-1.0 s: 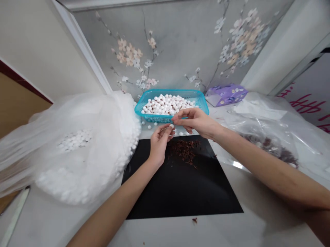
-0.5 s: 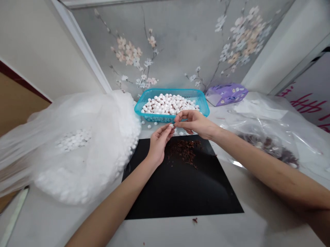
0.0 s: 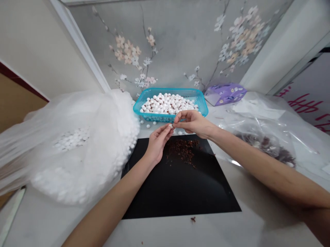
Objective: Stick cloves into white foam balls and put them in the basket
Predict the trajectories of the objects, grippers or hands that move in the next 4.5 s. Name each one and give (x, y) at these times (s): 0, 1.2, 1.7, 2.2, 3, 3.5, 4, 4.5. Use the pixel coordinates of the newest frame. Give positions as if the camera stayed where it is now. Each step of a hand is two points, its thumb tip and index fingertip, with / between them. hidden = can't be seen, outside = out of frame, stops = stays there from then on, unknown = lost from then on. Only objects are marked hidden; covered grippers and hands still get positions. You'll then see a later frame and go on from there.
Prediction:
white foam ball: (171, 126) (173, 127) (170, 126) (169, 127) (183, 109) hidden hidden hidden
white foam ball: hidden hidden hidden hidden hidden (156, 130) (156, 128) (172, 128)
brown clove: hidden hidden hidden hidden hidden hidden (169, 140) (174, 120)
left hand: (171, 127)/(172, 125) (171, 127)/(172, 125) (168, 124)/(169, 126) (169, 125)/(170, 128) (162, 130)/(158, 124) (161, 133)/(162, 130) (159, 127)/(157, 124) (174, 128)/(173, 126)
right hand: (171, 126)/(176, 123) (170, 128)/(175, 124) (172, 128)/(170, 126) (171, 127)/(174, 130) (185, 112)/(184, 111) (185, 115)/(183, 112) (172, 140)/(172, 142) (176, 121)/(175, 123)

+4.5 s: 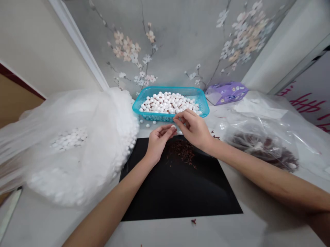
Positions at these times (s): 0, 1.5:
right hand: (176, 121)/(175, 123) (173, 128)/(171, 126)

